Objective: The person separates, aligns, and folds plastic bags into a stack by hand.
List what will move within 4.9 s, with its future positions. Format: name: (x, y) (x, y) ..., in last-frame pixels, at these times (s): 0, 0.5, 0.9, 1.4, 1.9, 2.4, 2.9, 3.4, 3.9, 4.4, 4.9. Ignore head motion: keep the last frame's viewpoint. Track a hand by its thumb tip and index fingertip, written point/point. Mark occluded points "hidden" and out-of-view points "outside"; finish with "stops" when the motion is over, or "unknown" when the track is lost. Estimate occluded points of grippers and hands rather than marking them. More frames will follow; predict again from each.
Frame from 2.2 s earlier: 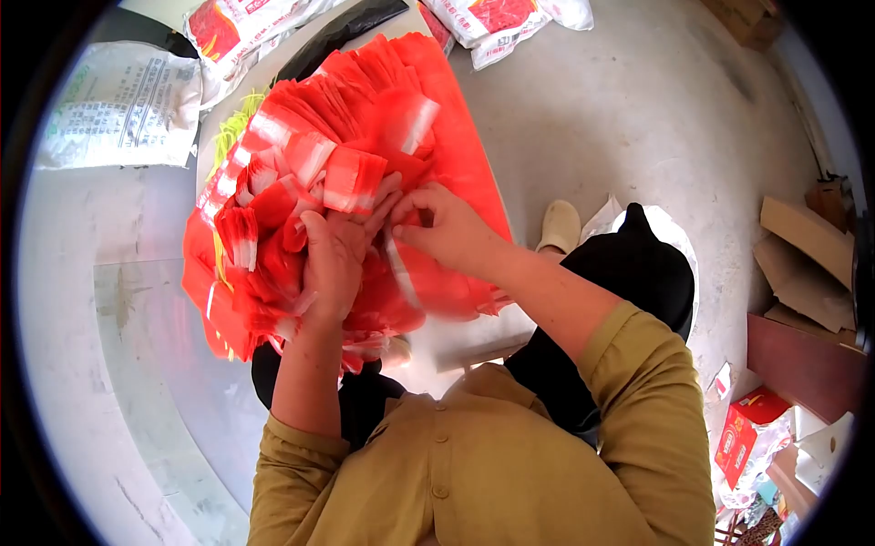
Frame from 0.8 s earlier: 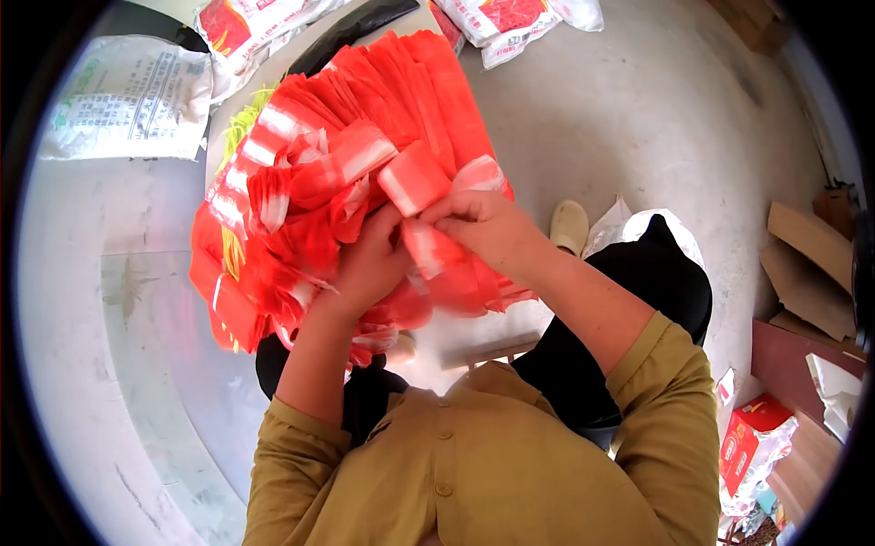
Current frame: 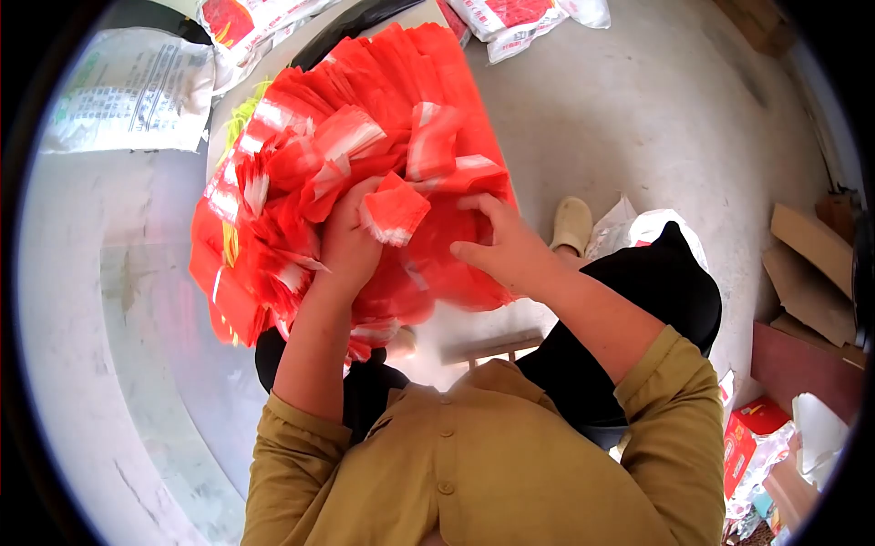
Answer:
left hand: (398, 201)/(404, 189) (396, 202)/(402, 185) (404, 198)/(419, 187) (416, 213)/(426, 197) (429, 266)/(450, 246) (439, 257)/(443, 214) (445, 280)/(453, 267) (428, 249)/(437, 213) (394, 214)/(375, 159) (402, 227)/(408, 179) (440, 296)/(450, 235)
right hand: (456, 251)/(463, 205) (456, 281)/(444, 268) (489, 271)/(473, 267) (513, 178)/(507, 159) (481, 187)/(465, 177) (471, 267)/(468, 262) (498, 165)/(491, 155) (472, 149)/(457, 148) (493, 165)/(471, 187) (480, 214)/(484, 218) (440, 187)/(442, 148)

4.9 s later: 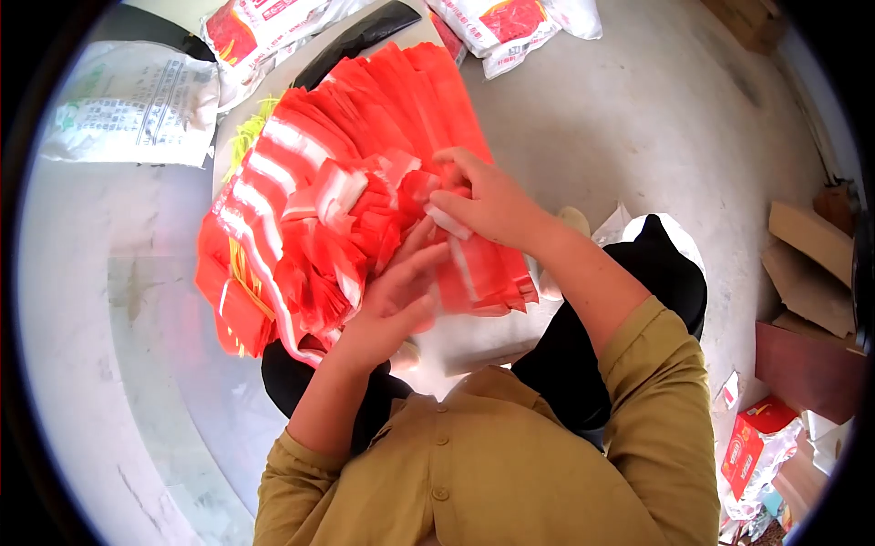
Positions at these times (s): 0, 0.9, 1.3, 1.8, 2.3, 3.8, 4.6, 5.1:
stack of red and white plastic mesh bags: (366, 199) (373, 210) (369, 208) (362, 207) (359, 208) (343, 213) (325, 228) (336, 234)
left hand: (438, 303)/(447, 246) (315, 285)/(303, 255) (252, 260)/(257, 240) (305, 274)/(299, 243) (308, 263)/(299, 232) (267, 243)/(258, 234) (349, 318)/(350, 275) (336, 285)/(343, 250)
right hand: (438, 202)/(438, 164) (446, 251)/(425, 214) (453, 296)/(426, 274) (459, 210)/(450, 193) (458, 249)/(441, 205) (402, 308)/(427, 297) (378, 312)/(382, 301) (381, 331)/(381, 321)

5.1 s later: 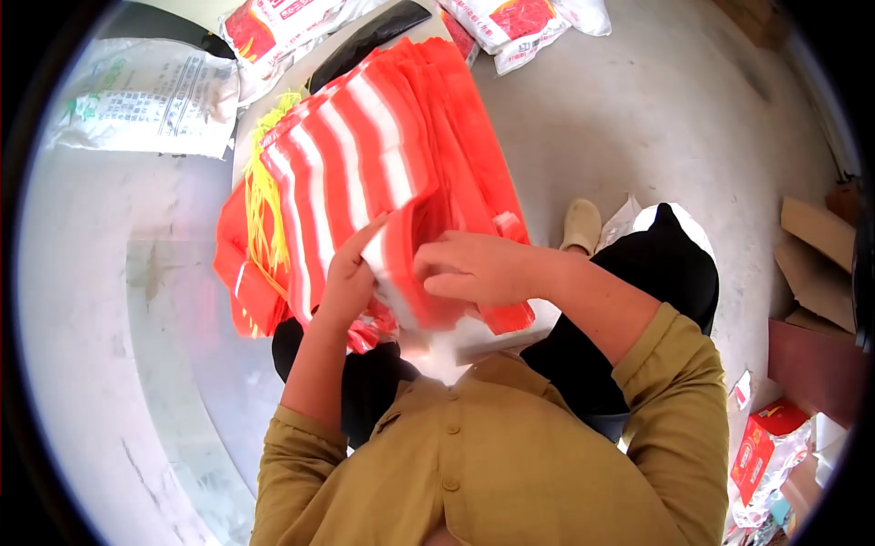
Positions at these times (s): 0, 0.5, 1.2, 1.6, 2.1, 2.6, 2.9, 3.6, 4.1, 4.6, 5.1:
left hand: (377, 252)/(388, 217) (354, 232)/(370, 220) (364, 231)/(381, 223) (411, 266)/(414, 226) (392, 292)/(419, 232) (393, 268)/(416, 232) (388, 268)/(415, 235) unknown
right hand: (434, 285)/(430, 281) (444, 346)/(431, 329) (457, 228)/(450, 214) (455, 228)/(442, 208) (449, 331)/(445, 327) (484, 205)/(478, 190) (467, 209)/(458, 189) (461, 341)/(433, 312) (475, 361)/(429, 327) (463, 241)/(450, 219) (480, 184)/(468, 168)

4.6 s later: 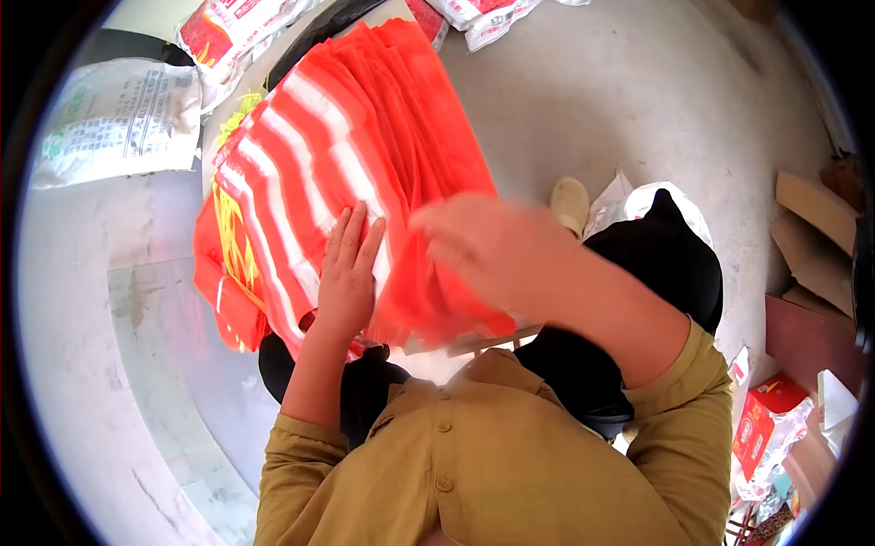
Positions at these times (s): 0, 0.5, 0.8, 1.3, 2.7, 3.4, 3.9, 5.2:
stack of red and white plastic mesh bags: (358, 186) (353, 192) (354, 191) (355, 192) (373, 167) (369, 172) (368, 175) (373, 180)
left hand: (357, 262)/(381, 219) (380, 267)/(384, 219) (374, 268)/(384, 218) (373, 269)/(384, 218) (393, 268)/(377, 217) (389, 263)/(368, 213) (391, 259)/(365, 209) (389, 265)/(382, 217)
right hand: (440, 254)/(423, 229) (456, 181)/(442, 163) (454, 181)/(439, 162) (449, 190)/(436, 163) (435, 261)/(417, 204) (409, 354)/(375, 304) (426, 362)/(392, 317) (466, 192)/(451, 175)

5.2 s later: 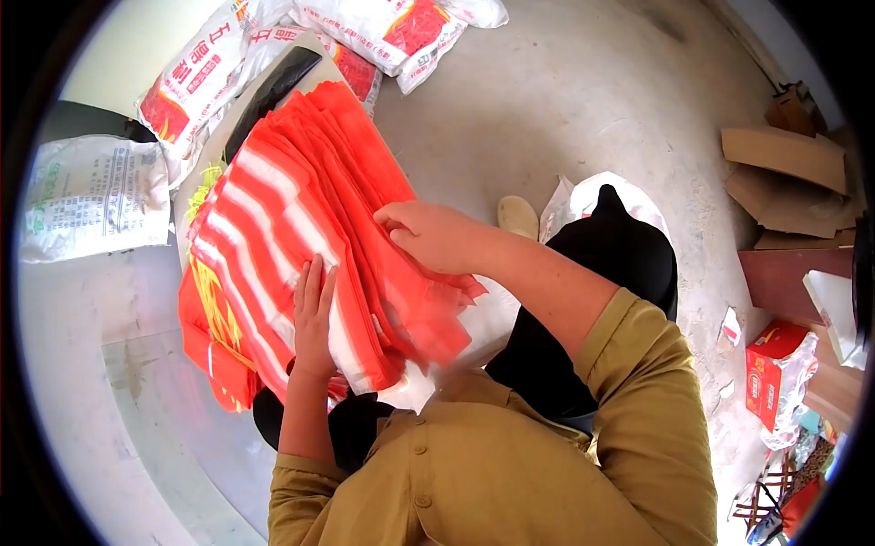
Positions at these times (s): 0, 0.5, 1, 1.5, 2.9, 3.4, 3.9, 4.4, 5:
right hand: (395, 233)/(383, 220) (390, 251)/(375, 219) (377, 330)/(351, 278) (393, 346)/(350, 303) (390, 265)/(381, 223) (384, 373)/(350, 312) (385, 363)/(357, 320) (384, 348)/(362, 318) (388, 354)/(368, 328)

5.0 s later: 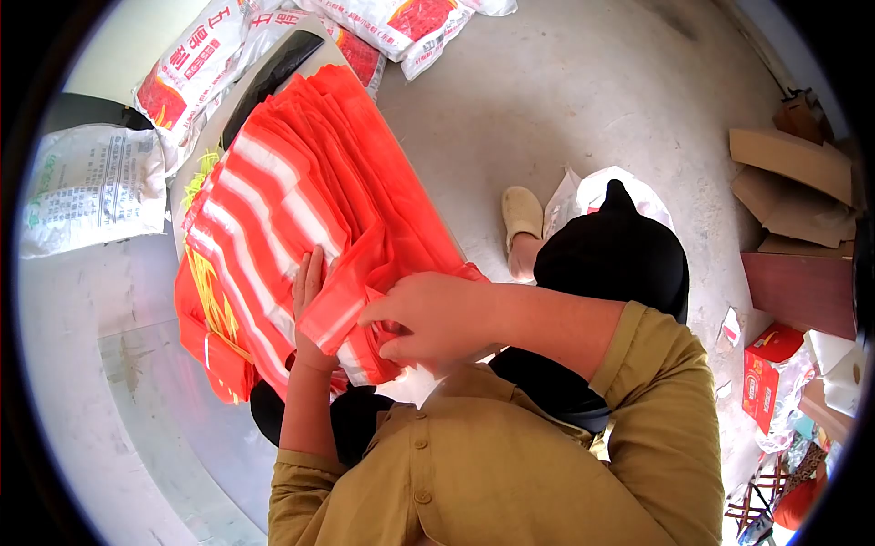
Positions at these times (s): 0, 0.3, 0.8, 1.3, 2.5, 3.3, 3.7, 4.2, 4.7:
right hand: (391, 353)/(370, 325) (375, 349)/(362, 325) (444, 392)/(417, 377) (382, 310)/(355, 257) (397, 334)/(368, 295) (422, 323)/(394, 303) stops

